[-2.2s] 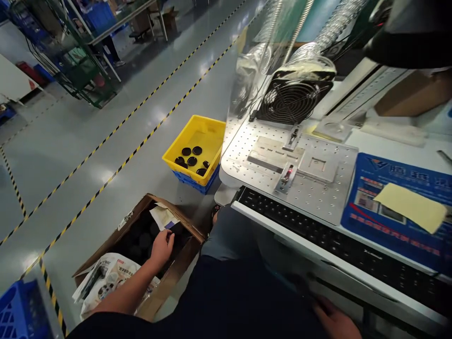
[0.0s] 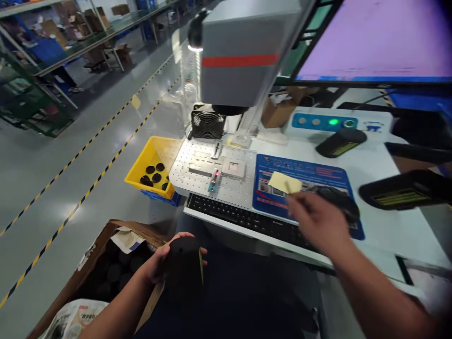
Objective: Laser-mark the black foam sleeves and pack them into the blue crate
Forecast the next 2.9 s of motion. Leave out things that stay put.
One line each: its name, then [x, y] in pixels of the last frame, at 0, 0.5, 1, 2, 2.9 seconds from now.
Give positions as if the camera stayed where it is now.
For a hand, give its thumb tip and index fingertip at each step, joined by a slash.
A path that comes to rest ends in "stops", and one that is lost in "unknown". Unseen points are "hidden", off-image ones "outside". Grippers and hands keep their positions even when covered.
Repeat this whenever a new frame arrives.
black oval sleeve with green label: [185, 266] [232, 258] [251, 269] [248, 268] [264, 261]
thin metal pry tool: hidden [270, 267] [278, 284] [274, 284] [294, 268]
left hand: [169, 246]/[194, 239] [238, 264]/[237, 236] [259, 270]/[256, 240] [254, 281]/[254, 245] [272, 279]/[272, 243]

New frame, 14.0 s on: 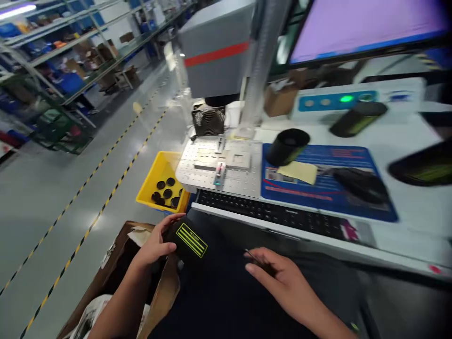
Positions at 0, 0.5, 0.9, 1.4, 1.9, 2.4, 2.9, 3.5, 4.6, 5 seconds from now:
black oval sleeve with green label: [188, 241] [253, 233] [268, 246] [271, 249] [275, 255] [280, 255] [280, 253] [266, 252] [273, 247] [295, 239]
thin metal pry tool: [250, 255] [334, 265] [356, 274] [356, 273] [349, 272] [357, 270] [336, 316] [318, 271] [318, 272] [345, 268]
left hand: [176, 245]/[183, 215] [260, 239]/[245, 202] [287, 268]/[260, 211] [288, 268]/[267, 215] [285, 272]/[272, 221] [293, 273]/[277, 218] [318, 302]/[279, 209] [288, 280]/[285, 228] [300, 277]/[291, 223] [334, 275]/[321, 216]
right hand: [246, 264]/[245, 264] [323, 282]/[306, 240] [343, 300]/[322, 241] [343, 297]/[324, 242] [335, 297]/[323, 245] [342, 296]/[332, 246] [355, 279]/[321, 257] [335, 286]/[305, 255] [321, 276]/[308, 248] [351, 275]/[342, 247]

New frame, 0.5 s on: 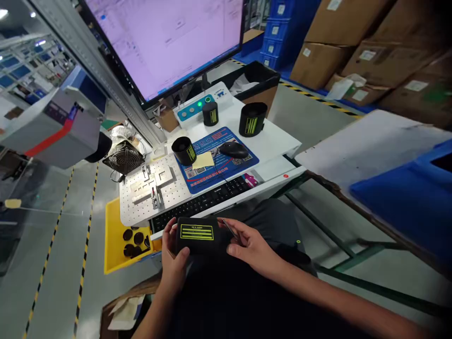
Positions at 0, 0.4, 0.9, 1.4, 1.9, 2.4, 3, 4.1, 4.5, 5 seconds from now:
black oval sleeve with green label: [198, 236] [209, 240] [213, 240] [220, 242] [221, 240] [220, 238] [218, 242] [221, 233] [227, 218] [209, 192]
thin metal pry tool: [230, 229] [237, 228] [238, 227] [239, 227] [240, 222] [249, 264] [231, 238] [237, 236] [244, 222] [262, 200]
left hand: [185, 247]/[173, 220] [200, 260]/[179, 223] [206, 257]/[187, 221] [210, 259]/[190, 224] [212, 257]/[191, 220] [224, 269]/[185, 215] [224, 260]/[206, 219] [231, 249]/[211, 211] [239, 233]/[218, 196] [221, 202]/[198, 173]
right hand: [225, 249]/[216, 221] [233, 255]/[219, 217] [235, 251]/[222, 215] [236, 253]/[226, 216] [239, 249]/[228, 214] [241, 230]/[231, 225] [240, 242]/[223, 231] [238, 238]/[226, 222] [246, 225]/[237, 208] [263, 209]/[258, 194]

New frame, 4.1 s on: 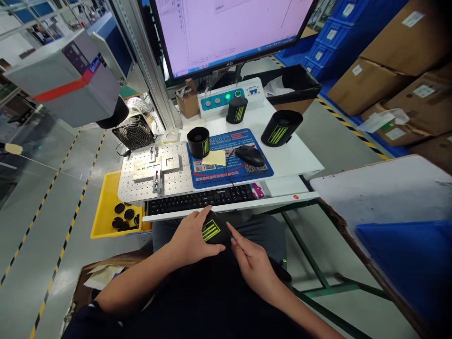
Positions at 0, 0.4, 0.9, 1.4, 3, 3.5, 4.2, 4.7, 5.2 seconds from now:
black oval sleeve with green label: [213, 231] [224, 218] [213, 188] [200, 163] [205, 164] stops
black oval sleeve with green label: hidden hidden hidden hidden hidden [132, 293] [109, 299] [130, 266] [172, 262]
thin metal pry tool: [231, 239] [243, 228] [267, 212] [247, 218] [186, 248] [186, 247] [190, 244] [187, 247] [195, 250]
black oval end cap: hidden hidden [258, 199] [237, 209] hidden hidden hidden hidden hidden
left hand: [222, 250]/[211, 208] [235, 238]/[223, 196] [225, 202]/[210, 167] [204, 171]/[185, 154] [119, 291]/[124, 294] [137, 306]/[127, 290] [110, 304]/[96, 296] [102, 271]/[125, 238] [163, 267]/[182, 232]
right hand: [232, 242]/[224, 223] [244, 232]/[240, 212] [267, 221]/[265, 204] [248, 229]/[244, 213] [186, 253]/[184, 245] [186, 249]/[186, 243] [192, 246]/[186, 244] [190, 252]/[182, 245] [200, 254]/[189, 243]

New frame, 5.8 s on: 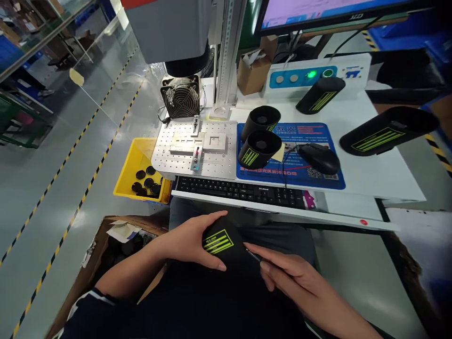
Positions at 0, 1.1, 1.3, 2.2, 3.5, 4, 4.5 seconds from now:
black oval sleeve with green label: [222, 241] [227, 238] [224, 230] [204, 225] [201, 222] [206, 224] [221, 216]
thin metal pry tool: [254, 255] [249, 248] [247, 232] [286, 234] [285, 234] [279, 232] [281, 230]
left hand: [225, 274]/[228, 210] [229, 269]/[227, 213] [229, 251]/[222, 209] [186, 212]/[225, 209] [179, 204]/[224, 206] [186, 208]/[226, 209] [199, 208]/[231, 209]
right hand: [265, 261]/[242, 243] [253, 251]/[237, 229] [252, 238]/[240, 218] [285, 240]/[281, 222] [289, 242]/[281, 222] [283, 241]/[275, 221] [284, 238]/[277, 221]

